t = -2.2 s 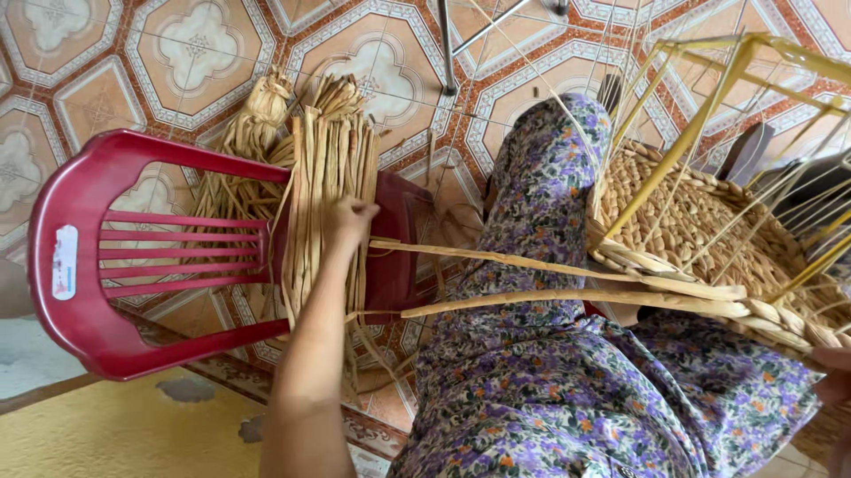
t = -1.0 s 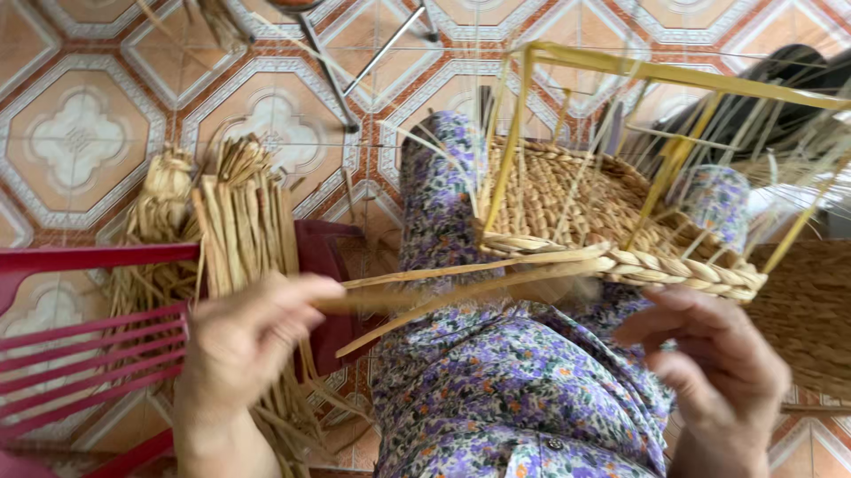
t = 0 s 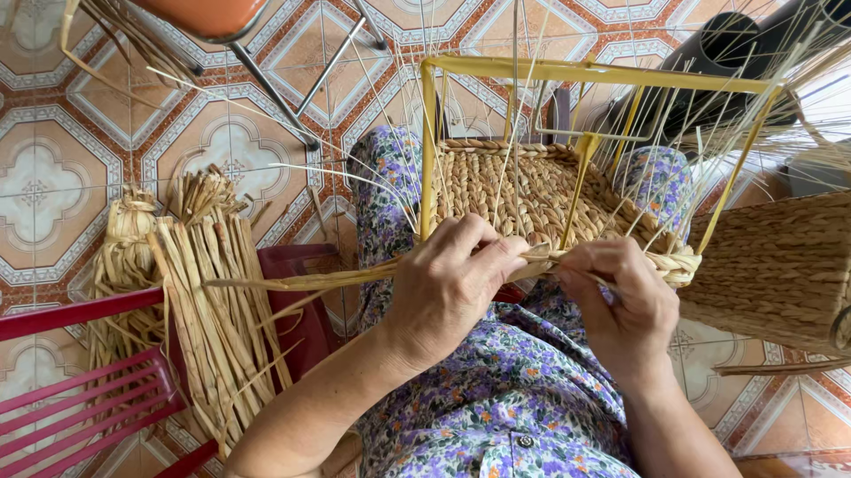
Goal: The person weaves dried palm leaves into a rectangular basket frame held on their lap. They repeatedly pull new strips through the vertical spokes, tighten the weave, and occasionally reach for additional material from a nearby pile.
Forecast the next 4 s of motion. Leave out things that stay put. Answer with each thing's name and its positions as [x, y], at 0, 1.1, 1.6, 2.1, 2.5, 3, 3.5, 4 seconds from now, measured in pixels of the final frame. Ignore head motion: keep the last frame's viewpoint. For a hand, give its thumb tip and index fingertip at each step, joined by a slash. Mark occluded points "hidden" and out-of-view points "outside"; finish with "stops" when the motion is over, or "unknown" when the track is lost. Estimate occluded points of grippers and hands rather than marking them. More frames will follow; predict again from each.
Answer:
dried palm leaf strip: [352, 276] [356, 278] [361, 279] [328, 299] [324, 342] [348, 293] [337, 179] [260, 164]
left hand: [525, 264]/[525, 244] [539, 257]/[526, 249] [511, 288]/[522, 260] [532, 266]/[504, 249] [522, 265]/[531, 251] [482, 298]/[482, 247] [485, 276]/[462, 245] [446, 214]/[479, 216]
right hand: [561, 266]/[574, 265] [555, 287]/[562, 283] [576, 242]/[578, 244] [526, 252]/[530, 237] [536, 245]/[534, 234] [523, 240]/[527, 221] [497, 250]/[500, 233] [512, 237]/[506, 224]

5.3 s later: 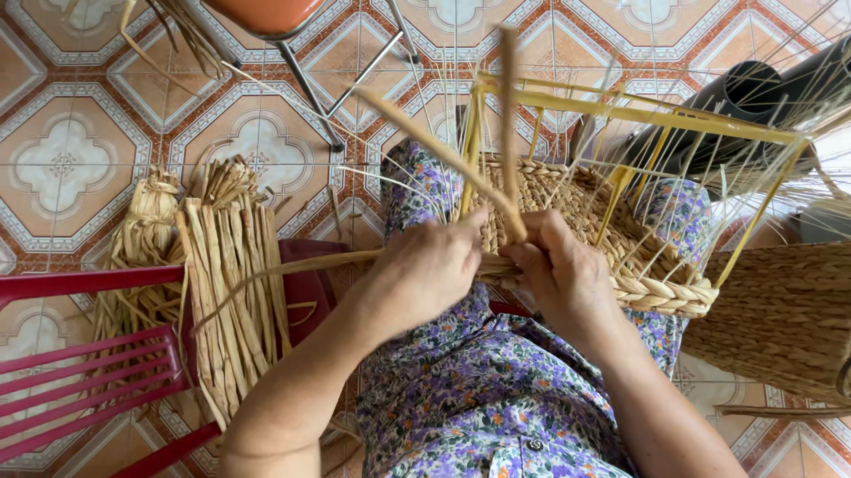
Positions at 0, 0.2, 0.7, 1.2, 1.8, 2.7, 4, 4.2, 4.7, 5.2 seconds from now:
woven basket with yellow frame: [598, 210] [599, 208] [599, 205] [595, 209] [593, 213] [586, 209] [593, 211] [596, 204] [566, 193] [519, 206]
dried palm leaf strip: [332, 260] [333, 261] [318, 306] [326, 288] [435, 106] [435, 148] [295, 242] [303, 247] [588, 372] [518, 344]
left hand: [480, 245]/[478, 241] [509, 235]/[503, 240] [457, 254]/[440, 229] [451, 261]/[459, 246] [457, 281]/[449, 270] [367, 209]/[378, 211] [446, 240]/[435, 235] [451, 238]/[451, 238] [378, 157]/[383, 140] [393, 215]/[380, 190]
right hand: [520, 245]/[521, 235] [524, 241]/[522, 236] [498, 250]/[500, 243] [510, 246]/[507, 238] [488, 239]/[501, 213] [471, 237]/[459, 213] [457, 245]/[463, 212] [457, 246]/[474, 227] [783, 283]/[784, 262] [668, 263]/[679, 236]

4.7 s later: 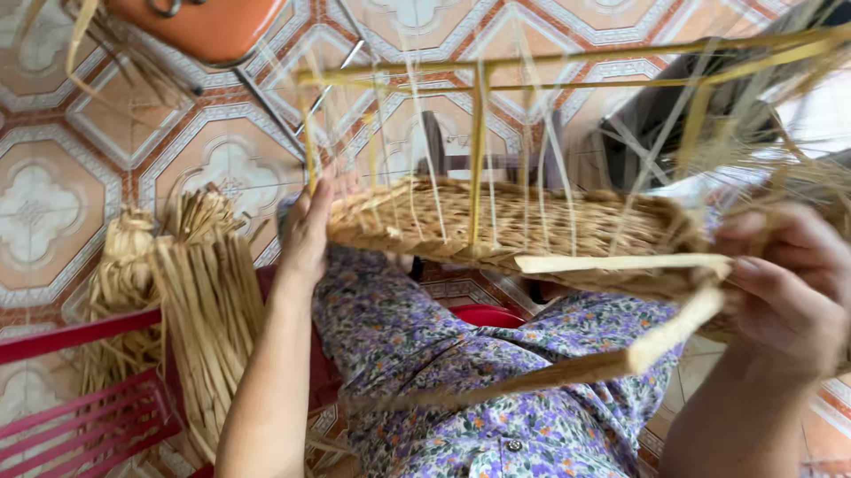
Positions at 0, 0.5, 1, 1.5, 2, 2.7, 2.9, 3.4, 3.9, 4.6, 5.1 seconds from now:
woven basket with yellow frame: [512, 193] [475, 209] [478, 199] [470, 200] [472, 198] [474, 198] [473, 198] [470, 200] [478, 197] [472, 198] [480, 197]
dried palm leaf strip: [558, 372] [496, 347] [559, 293] [570, 305] [576, 302] [520, 258] [590, 252] [444, 193] [404, 264] [592, 249] [589, 258]
left hand: [323, 182]/[330, 162] [349, 237]/[334, 213] [553, 281]/[559, 280] [637, 246]/[626, 249] [579, 263]/[593, 242] [594, 262]/[612, 231] [579, 266]/[584, 249] [584, 246]/[572, 263] [582, 230]/[597, 196] [562, 257]/[569, 245] [600, 275]/[582, 248]
right hand: [735, 258]/[733, 235] [634, 243]/[641, 214] [619, 259]/[614, 238] [637, 242]/[628, 231] [613, 256]/[606, 240] [623, 229]/[637, 227] [644, 227]/[638, 227] [612, 236]/[615, 230] [601, 240]/[596, 229] [610, 232]/[618, 224] [588, 235]/[597, 224]

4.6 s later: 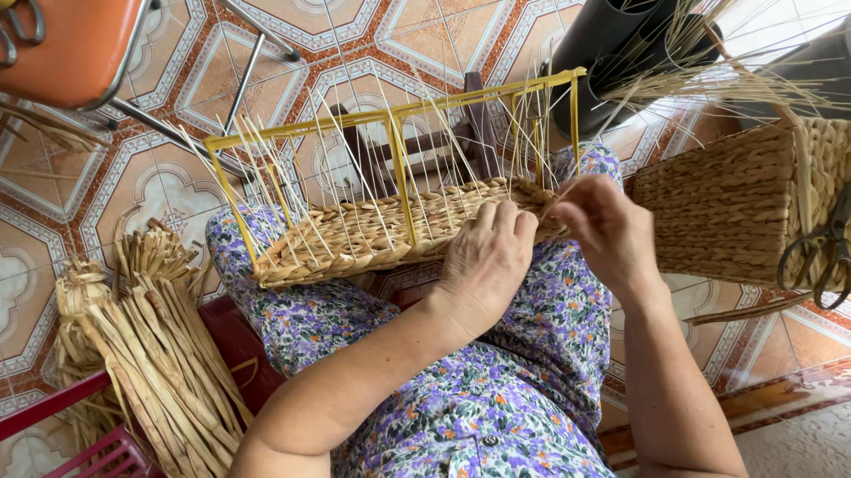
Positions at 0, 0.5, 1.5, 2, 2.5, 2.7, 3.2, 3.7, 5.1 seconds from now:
dried palm leaf strip: [543, 228] [534, 243] [525, 250] [440, 304] [474, 287] [482, 291] [494, 288] [498, 257] [515, 262]
left hand: [512, 242]/[516, 229] [541, 265]/[517, 240] [520, 239]/[515, 234] [532, 215]/[539, 213] [523, 229]/[520, 203] [527, 233]/[515, 199] [546, 230]/[534, 221] [468, 234]/[477, 230] [519, 258]/[520, 238]
right hand: [558, 207]/[566, 198] [536, 215]/[542, 202] [576, 227]/[569, 217] [554, 222]/[549, 196] [566, 215]/[555, 209] [562, 216]/[549, 211] [559, 217]/[551, 212] [563, 215]/[558, 198] [563, 215]/[561, 205]

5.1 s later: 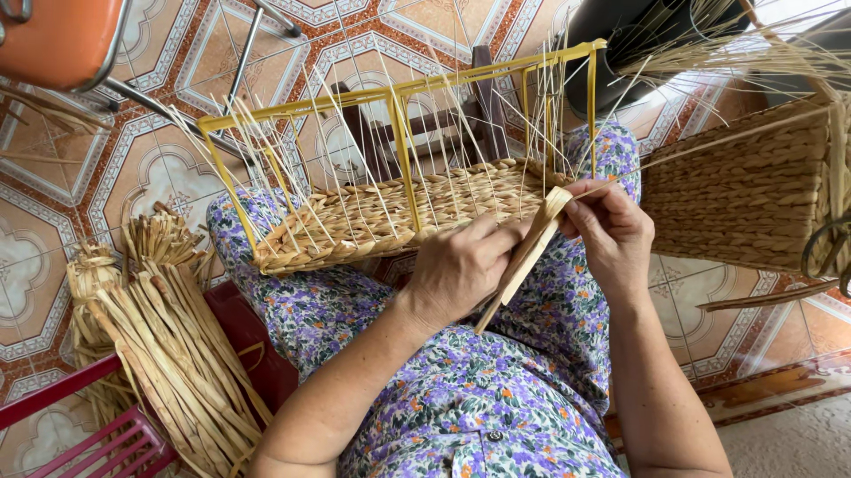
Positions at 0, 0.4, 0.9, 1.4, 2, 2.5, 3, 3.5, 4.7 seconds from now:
dried palm leaf strip: [521, 252] [522, 252] [514, 279] [527, 309] [372, 301] [378, 287] [362, 282] [525, 306] [421, 132]
left hand: [526, 249]/[527, 227] [516, 242]/[533, 211] [570, 217]/[551, 214] [580, 213]/[577, 204] [495, 224]/[483, 208] [526, 231]/[532, 205] [531, 223]/[509, 212] [531, 243]/[535, 219] [506, 223]/[480, 209]
right hand: [573, 202]/[570, 192] [572, 201]/[569, 190] [570, 207]/[568, 195] [572, 196]/[570, 186] [545, 221]/[550, 215] [585, 177]/[587, 172] [535, 200]/[543, 188] [535, 212]/[526, 207] [508, 203]/[515, 193]

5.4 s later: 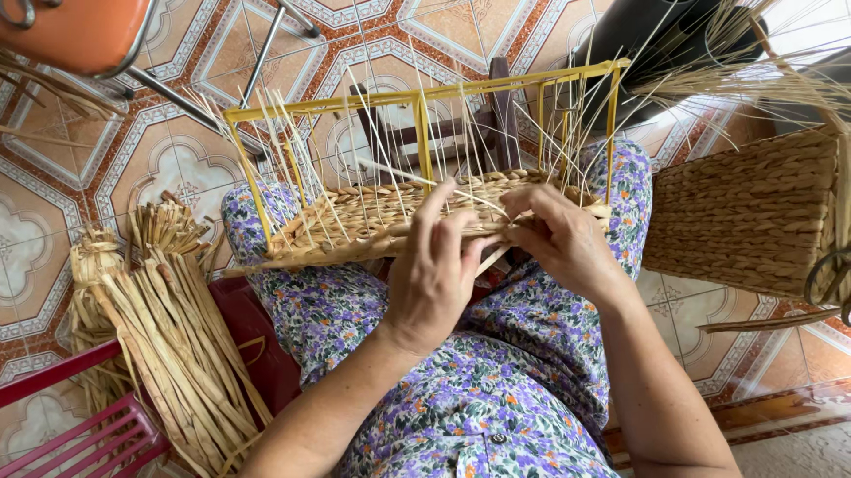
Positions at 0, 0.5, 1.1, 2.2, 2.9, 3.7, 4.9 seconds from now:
woven basket with yellow frame: [433, 181] [440, 177] [442, 182] [458, 173] [459, 180] stops
dried palm leaf strip: [366, 252] [373, 295] [342, 259] [396, 310] [327, 356] stops
dried palm leaf strip: hidden hidden hidden hidden hidden [141, 314] [339, 286]
left hand: [491, 234]/[466, 202] [510, 270]/[489, 216] [501, 225]/[481, 212] [416, 259]/[406, 229] [224, 322]/[218, 322] [144, 321]/[150, 325] [522, 283]/[517, 270]
right hand: [512, 231]/[517, 215] [521, 211]/[527, 203] [512, 214]/[519, 203] [546, 207]/[545, 190] [663, 219]/[648, 220] [677, 206]/[661, 207] [544, 276]/[538, 269]

